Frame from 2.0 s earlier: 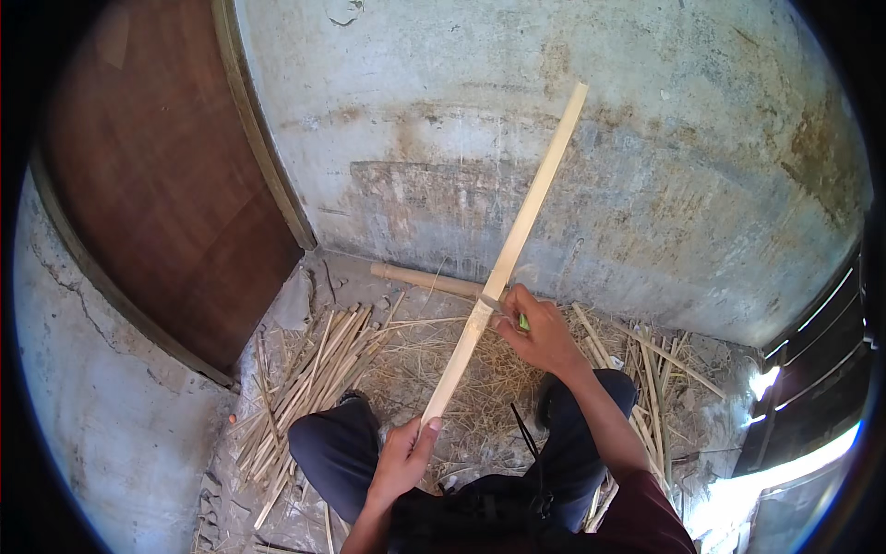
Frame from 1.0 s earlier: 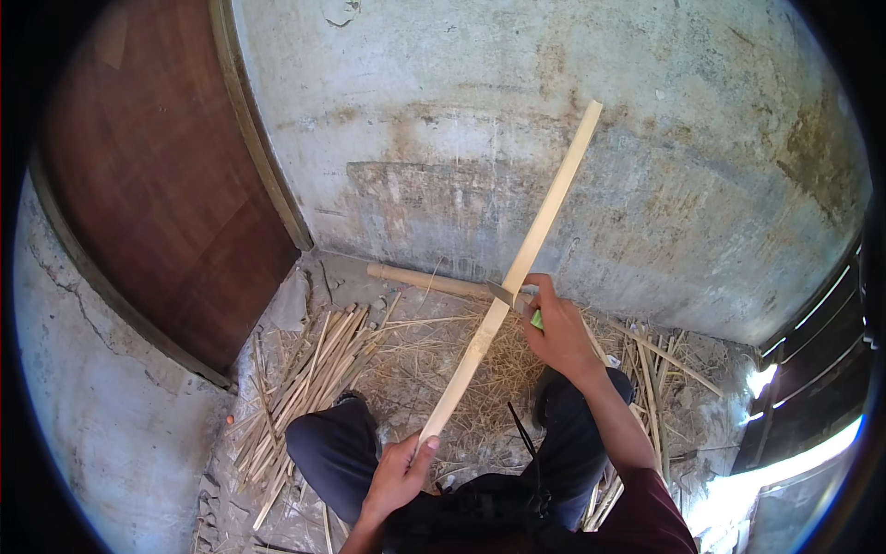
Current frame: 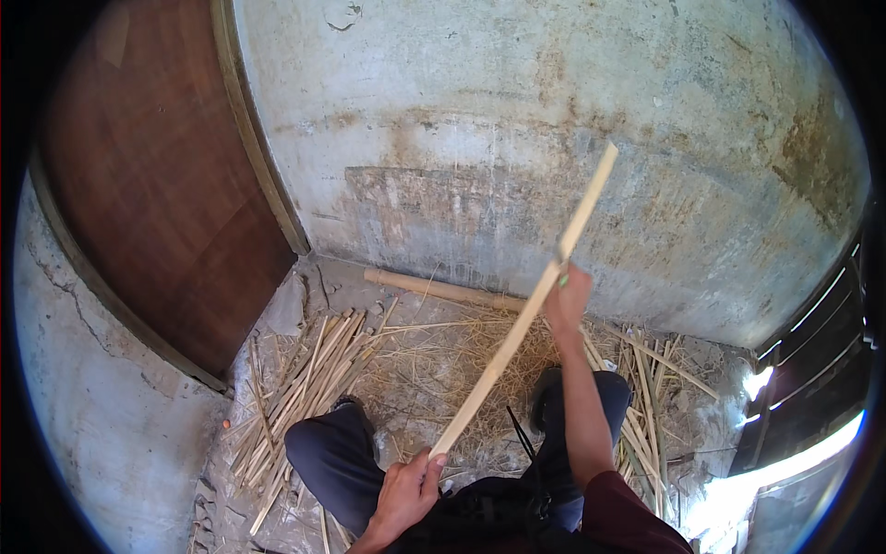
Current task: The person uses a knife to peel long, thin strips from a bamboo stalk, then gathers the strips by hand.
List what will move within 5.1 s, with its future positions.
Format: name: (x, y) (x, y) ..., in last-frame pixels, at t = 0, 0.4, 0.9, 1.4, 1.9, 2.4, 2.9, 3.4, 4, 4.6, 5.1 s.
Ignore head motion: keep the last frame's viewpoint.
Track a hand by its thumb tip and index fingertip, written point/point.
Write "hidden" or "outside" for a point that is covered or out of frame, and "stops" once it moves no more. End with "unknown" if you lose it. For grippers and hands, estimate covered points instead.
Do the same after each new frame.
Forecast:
long flat bamboo slat: (532, 309) (522, 334) (470, 295) (524, 285) (516, 292) (529, 311) (513, 313) (487, 297) (443, 287) (420, 294) (391, 302)
knife with green handle: (561, 269) (622, 231) (578, 285) (495, 355) (497, 352) (556, 295) (549, 312) (509, 306) (460, 307) (432, 324) (420, 297)
left hand: (440, 458)/(434, 464) (420, 483)/(416, 489) (405, 456)/(403, 473) (439, 451)/(437, 446) (439, 456)/(435, 451) (442, 472)/(438, 470) (437, 463)/(433, 466) (439, 425)/(424, 407) (429, 340)/(433, 364) (412, 365)/(415, 375) (389, 372)/(394, 384)
right hand: (539, 274)/(540, 276) (618, 228)/(615, 234) (565, 289)/(562, 294) (497, 351)/(498, 348) (496, 349)/(494, 341) (546, 298)/(541, 299) (519, 325)/(499, 323) (476, 322)/(456, 329) (458, 307)/(448, 304) (428, 320)/(424, 318) (419, 297)/(415, 293)

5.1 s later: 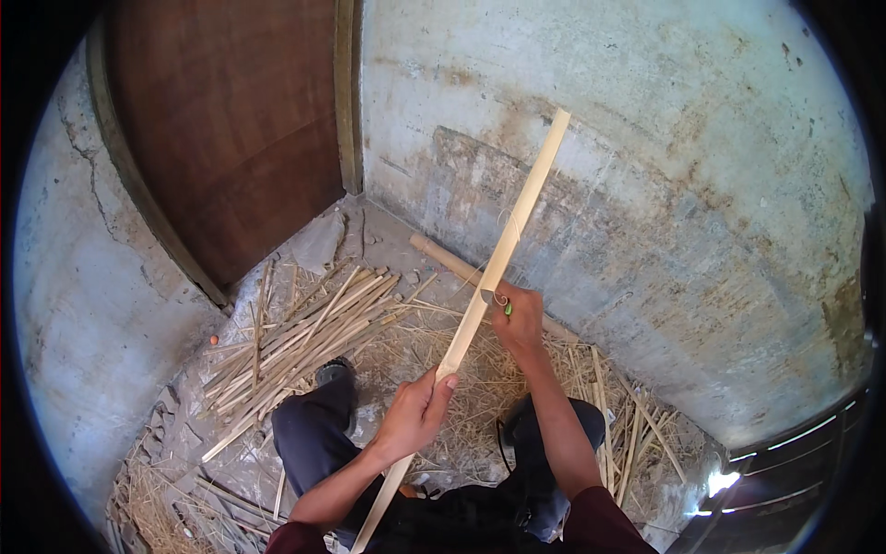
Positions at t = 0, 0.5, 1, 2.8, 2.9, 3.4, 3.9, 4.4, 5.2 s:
long flat bamboo slat: (480, 303) (479, 302) (517, 309) (470, 322) (470, 321) (470, 341) (449, 332) (464, 347) (455, 337)
knife with green handle: (500, 302) (504, 287) (537, 286) (465, 342) (464, 342) (504, 307) (454, 353) (504, 309) (462, 346)
left hand: (454, 380)/(450, 391) (450, 368)/(448, 395) (477, 373)/(464, 401) (456, 368)/(445, 365) (455, 368)/(444, 366) (448, 389)/(438, 387) (435, 379)/(429, 380) (444, 392)/(437, 394) (439, 387)/(431, 390)
right hand: (499, 302)/(496, 296) (507, 291)/(504, 284) (541, 283)/(538, 277) (476, 341)/(475, 341) (474, 342)/(474, 341) (498, 312)/(497, 312) (457, 352)/(456, 349) (501, 310)/(501, 313) (464, 351)/(464, 347)

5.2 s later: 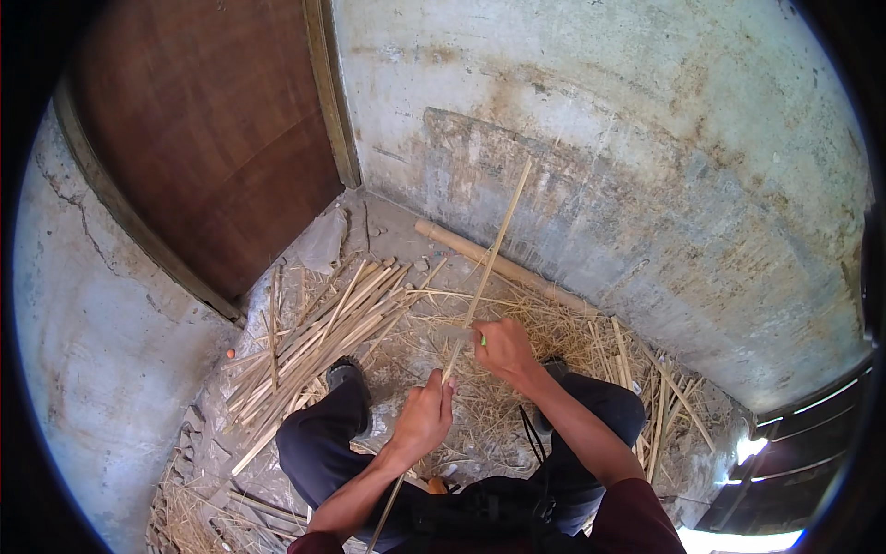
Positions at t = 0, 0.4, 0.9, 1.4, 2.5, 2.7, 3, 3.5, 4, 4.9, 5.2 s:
long flat bamboo slat: (464, 330) (478, 347) (461, 336) (458, 337) (458, 344) (467, 348) (465, 349) (465, 349) (486, 358) (489, 392) (459, 375)
knife with green handle: (473, 337) (528, 286) (465, 356) (450, 372) (463, 354) (500, 317) (479, 337) (483, 332) (546, 283) (606, 252) (588, 279)
left hand: (452, 384)/(445, 387) (458, 397)/(447, 399) (447, 387)/(435, 384) (445, 385)/(443, 387) (446, 388)/(442, 390) (451, 397)/(443, 398) (445, 401)/(435, 397) (441, 408)/(435, 399) (446, 424)/(443, 413) (436, 471)/(425, 464) (426, 440)/(427, 446)
right hand: (476, 341)/(475, 338) (520, 289)/(520, 290) (473, 357)/(470, 354) (458, 374)/(460, 372) (473, 350)/(472, 348) (498, 321)/(496, 319) (485, 340)/(483, 337) (489, 334)/(488, 331) (541, 286)/(540, 286) (600, 265)/(602, 265) (581, 282)/(585, 277)

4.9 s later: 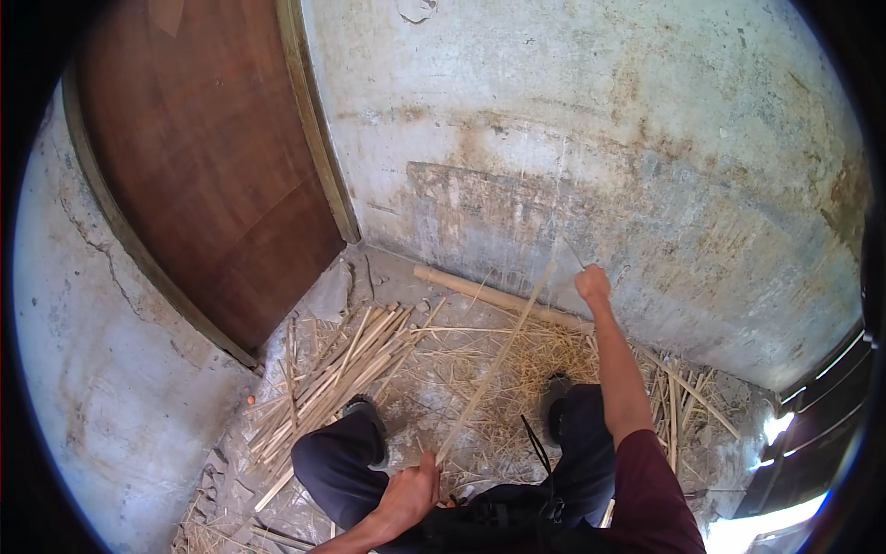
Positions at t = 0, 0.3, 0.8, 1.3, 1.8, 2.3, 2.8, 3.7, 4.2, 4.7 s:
long flat bamboo slat: (478, 395) (448, 381) (477, 362) (491, 354) (488, 361) (481, 364) (484, 368) (498, 380) (492, 384) (494, 391)
knife with green handle: (581, 265) (565, 290) (487, 379) (485, 406) (500, 388) (493, 402) (491, 412) (528, 360) (532, 345) (582, 287)
left hand: (437, 470)/(427, 465) (424, 439)/(427, 447) (437, 428)/(450, 453) (455, 432)/(460, 454) (454, 434)/(454, 456) (452, 437)/(447, 440) (459, 440)/(447, 435) (462, 460)/(448, 459) (458, 463)/(445, 460) (455, 472)/(443, 470)
right hand: (577, 277)/(580, 278) (558, 294)/(563, 290) (494, 395)/(498, 377) (491, 424)/(492, 414) (509, 396)/(514, 396) (504, 412)/(507, 410) (498, 424)/(504, 421) (532, 372)/(537, 373) (541, 346)/(545, 346) (573, 288)/(577, 292)

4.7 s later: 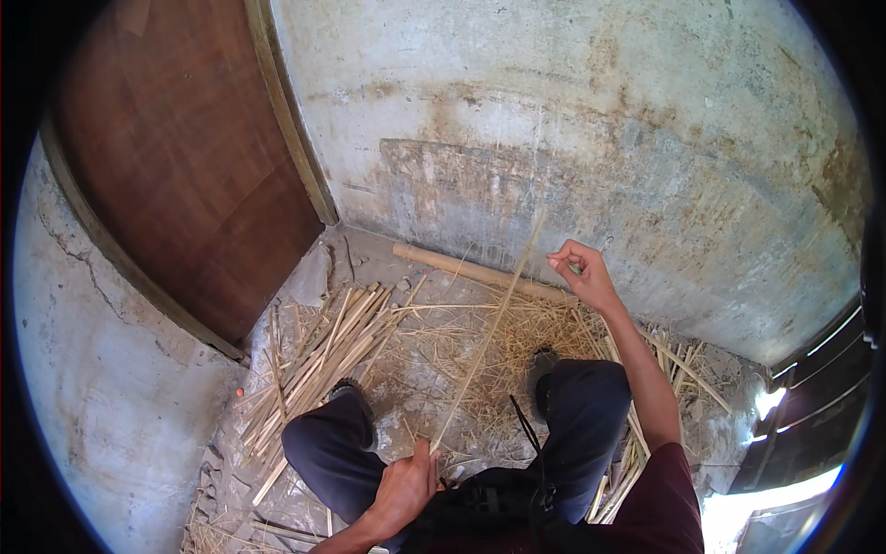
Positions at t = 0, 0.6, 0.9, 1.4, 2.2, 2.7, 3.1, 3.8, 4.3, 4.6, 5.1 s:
long flat bamboo slat: (472, 371) (471, 385) (449, 355) (454, 335) (479, 323) (461, 333) (493, 321) (475, 342) (465, 340) (471, 335) (488, 348)
knife with green handle: (561, 260) (570, 236) (596, 247) (470, 383) (466, 389) (505, 335) (487, 354) (549, 292) (552, 264) (549, 253) (552, 250)
left hand: (436, 457)/(424, 456) (437, 465)/(424, 463) (419, 438)/(418, 445) (427, 415)/(431, 440) (445, 427)/(428, 453) (429, 421)/(425, 449) (435, 427)/(433, 438) (424, 439)/(418, 456) (418, 437)/(414, 446) (424, 435)/(420, 437) (438, 446)/(428, 446)
right hand: (551, 261)/(555, 265) (567, 237)/(570, 240) (589, 237)/(591, 240) (484, 394)/(482, 390) (490, 387)/(489, 385) (509, 348)/(513, 350) (499, 366)/(506, 369) (558, 287)/(560, 290) (557, 273)/(560, 271) (558, 271)/(559, 266) (566, 260)/(563, 257)

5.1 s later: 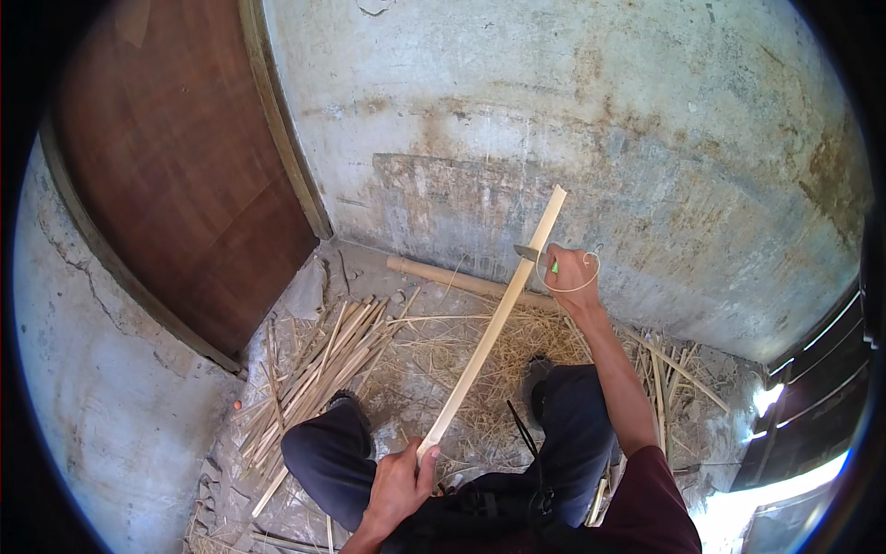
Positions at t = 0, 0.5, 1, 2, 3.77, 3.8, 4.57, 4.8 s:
long flat bamboo slat: (480, 353) (450, 359) (462, 327) (487, 296) (488, 294) (488, 293) (502, 331) (507, 355)
knife with green handle: (540, 258) (610, 229) (501, 350) (455, 407) (481, 365) (481, 364) (531, 299) (582, 250)
left hand: (434, 450)/(424, 450) (408, 460)/(403, 465) (414, 425)/(418, 446) (455, 423)/(461, 407) (459, 438)/(454, 428) (458, 439)/(454, 428) (464, 450)/(461, 441) (457, 471)/(454, 462)
right hand: (554, 266)/(551, 263) (606, 241)/(602, 249) (506, 345)/(506, 344) (467, 402)/(464, 392) (491, 361)/(495, 356) (492, 362)/(494, 356) (534, 307)/(535, 307) (578, 258)/(577, 259)

